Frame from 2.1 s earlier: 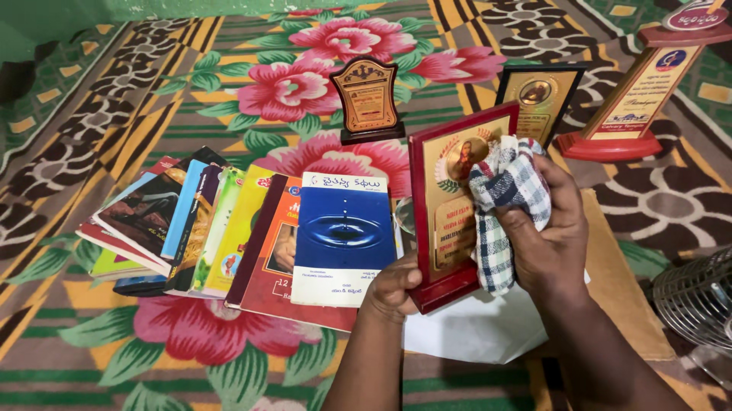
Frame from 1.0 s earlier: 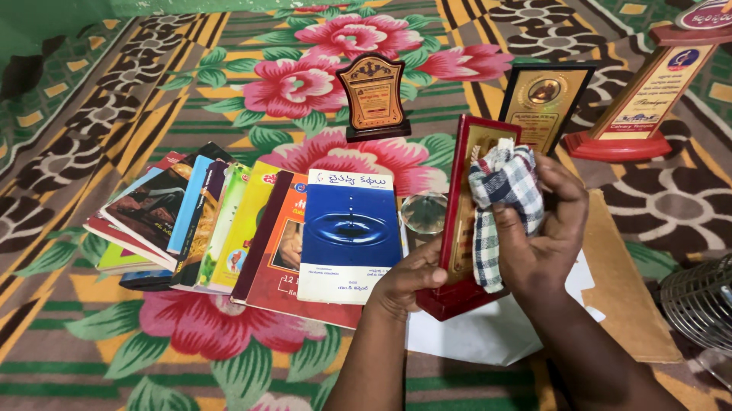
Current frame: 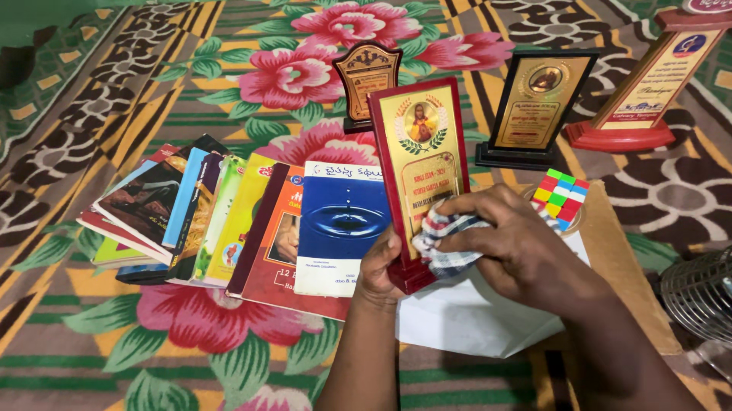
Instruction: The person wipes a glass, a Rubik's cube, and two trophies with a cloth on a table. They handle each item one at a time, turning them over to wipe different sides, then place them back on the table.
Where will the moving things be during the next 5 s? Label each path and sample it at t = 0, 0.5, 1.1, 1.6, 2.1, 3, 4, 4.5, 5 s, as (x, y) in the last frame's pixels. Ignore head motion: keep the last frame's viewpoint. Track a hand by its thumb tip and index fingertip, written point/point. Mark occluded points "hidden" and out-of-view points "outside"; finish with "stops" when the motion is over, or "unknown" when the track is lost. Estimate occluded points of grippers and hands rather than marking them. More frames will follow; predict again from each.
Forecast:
red wooden trophy with gold plate: (423, 180) (418, 180) (475, 215) (459, 190) (420, 174) (369, 168) (348, 186) (383, 186) (382, 186)
checkered cloth: (452, 237) (463, 227) (525, 168) (522, 184) (491, 203) (430, 231) (425, 224) (494, 191) (473, 206)
left hand: (391, 240)/(429, 199) (392, 240)/(426, 201) (438, 286)/(471, 234) (443, 239)/(451, 218) (422, 215)/(423, 199) (392, 215)/(389, 196) (357, 219)/(358, 194) (375, 210)/(380, 185) (370, 208)/(376, 184)
right hand: (486, 256)/(447, 246) (484, 245)/(449, 230) (535, 185)/(536, 147) (509, 189)/(530, 129) (495, 211)/(487, 163) (440, 269)/(415, 235) (442, 251)/(420, 218) (502, 188)/(510, 153) (485, 211)/(473, 167)

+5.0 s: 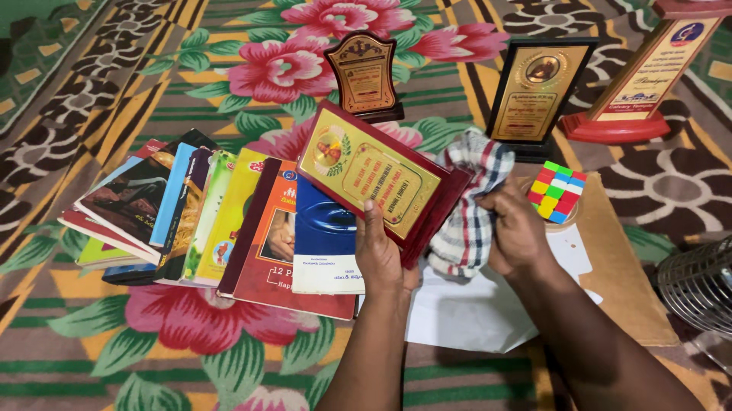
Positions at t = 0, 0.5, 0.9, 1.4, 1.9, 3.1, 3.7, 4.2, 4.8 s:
red wooden trophy with gold plate: (377, 179) (396, 173) (378, 182) (411, 193) (403, 188) (450, 218) (409, 199) (398, 193) (376, 184)
checkered cloth: (471, 200) (487, 228) (437, 273) (491, 209) (432, 243) (503, 181) (470, 202) (442, 241) (425, 267)
left hand: (366, 202)/(372, 177) (388, 196)/(378, 163) (376, 220)/(392, 172) (396, 245)/(438, 192) (389, 246)/(425, 195) (438, 293)/(471, 218) (424, 269)/(431, 187) (412, 265)/(424, 179) (374, 267)/(415, 172)
right hand: (484, 205)/(471, 159) (470, 248)/(468, 181) (423, 287)/(425, 247) (460, 221)/(477, 177) (442, 271)/(416, 237) (505, 195)/(502, 147) (474, 227)/(445, 200) (455, 272)/(423, 247) (434, 291)/(406, 288)

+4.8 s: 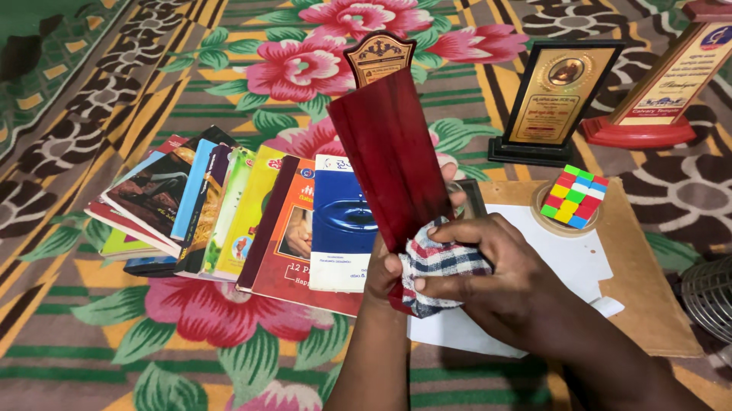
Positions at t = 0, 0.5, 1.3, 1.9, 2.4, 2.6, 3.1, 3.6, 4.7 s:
red wooden trophy with gold plate: (396, 183) (391, 192) (368, 189) (387, 189) (408, 154) (406, 154) (412, 144) (411, 153) (481, 168)
checkered cloth: (441, 265) (474, 218) (444, 240) (488, 231) (497, 221) (495, 220) (478, 226) (448, 236) (546, 190)
left hand: (392, 262)/(433, 172) (383, 256)/(421, 171) (389, 241)/(397, 174) (380, 251)/(409, 188) (378, 206)/(382, 182) (366, 202)/(374, 189) (379, 211)/(384, 185) (363, 205)/(379, 180) (408, 200)/(409, 180)
right hand: (450, 289)/(423, 285) (485, 247)/(461, 223) (462, 269)/(439, 240) (473, 247)/(473, 172) (468, 237)/(482, 170) (465, 229)/(487, 169) (437, 237)/(478, 190) (439, 257)/(437, 229) (551, 184)/(576, 156)

